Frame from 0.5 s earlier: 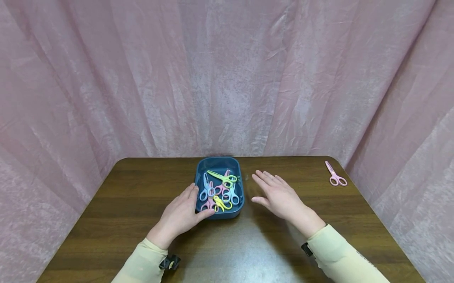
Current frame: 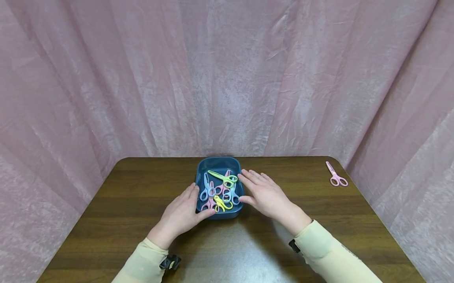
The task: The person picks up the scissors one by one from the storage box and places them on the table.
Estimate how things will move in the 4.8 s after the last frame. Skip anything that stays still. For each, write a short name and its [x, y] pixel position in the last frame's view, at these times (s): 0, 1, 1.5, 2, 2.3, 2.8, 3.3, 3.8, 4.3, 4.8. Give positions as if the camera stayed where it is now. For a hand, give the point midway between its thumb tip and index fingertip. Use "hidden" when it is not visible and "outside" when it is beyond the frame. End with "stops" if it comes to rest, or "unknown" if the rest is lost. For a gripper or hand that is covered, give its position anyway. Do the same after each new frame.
right hand: [237, 187] [223, 189] [219, 192] stops

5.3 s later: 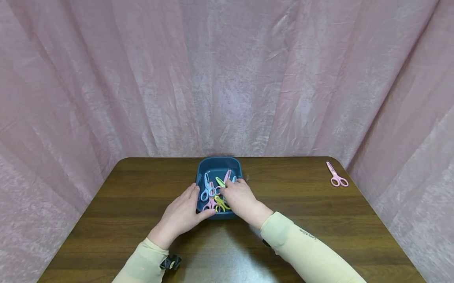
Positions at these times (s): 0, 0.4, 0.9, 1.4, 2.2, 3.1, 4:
green scissors: [222, 184] [222, 184] [222, 184] [220, 184] [219, 186] [224, 184] [242, 183]
right hand: [221, 195] [222, 195] [225, 193] [226, 193] [225, 190] [228, 187] [245, 187]

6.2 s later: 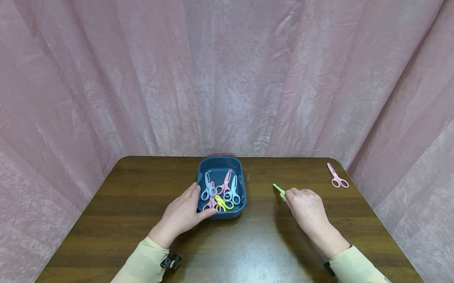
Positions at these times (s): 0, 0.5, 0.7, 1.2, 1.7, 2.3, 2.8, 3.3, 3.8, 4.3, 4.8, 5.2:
green scissors: [281, 191] [281, 194] [281, 196] [280, 197] [279, 197] [279, 198] [279, 198] [280, 199] [280, 199] [281, 197] [285, 194] [290, 189]
right hand: [284, 200] [284, 207] [283, 209] [280, 213] [279, 215] [277, 212] [274, 218] [275, 221] [274, 221] [274, 219] [278, 213] [282, 207]

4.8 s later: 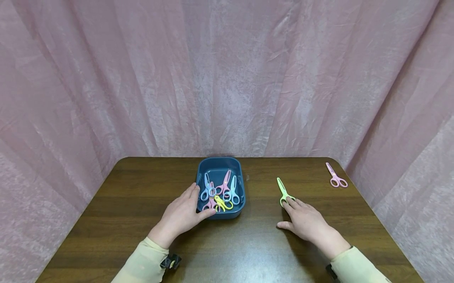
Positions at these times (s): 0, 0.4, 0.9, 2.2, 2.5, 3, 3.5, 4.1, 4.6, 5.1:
green scissors: [284, 193] [289, 189] [296, 185] [309, 178] [312, 177] stops
right hand: [277, 212] [281, 207] [287, 203] [300, 193] [302, 193] [304, 191] stops

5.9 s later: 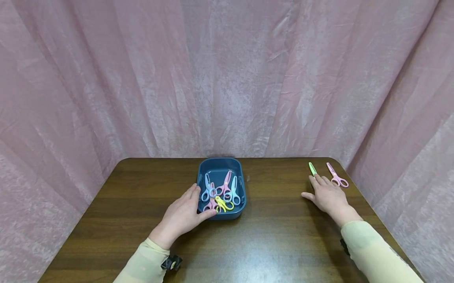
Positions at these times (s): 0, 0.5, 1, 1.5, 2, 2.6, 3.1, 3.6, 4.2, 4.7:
right hand: [303, 185] [297, 184] [287, 183] [277, 183] [266, 186] [255, 188] [245, 188] [234, 189] [226, 190] [212, 191]

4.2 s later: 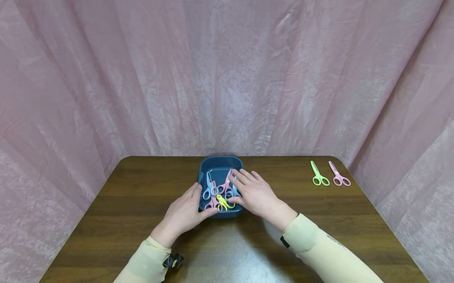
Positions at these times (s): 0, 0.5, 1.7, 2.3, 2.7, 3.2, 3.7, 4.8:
blue scissors: [210, 187] [210, 187] [214, 185] [213, 183] [212, 181] [212, 180] [213, 180] [221, 177]
right hand: [227, 189] [214, 190] [218, 197] [211, 191] [210, 190] [210, 191] [210, 192] [216, 188]

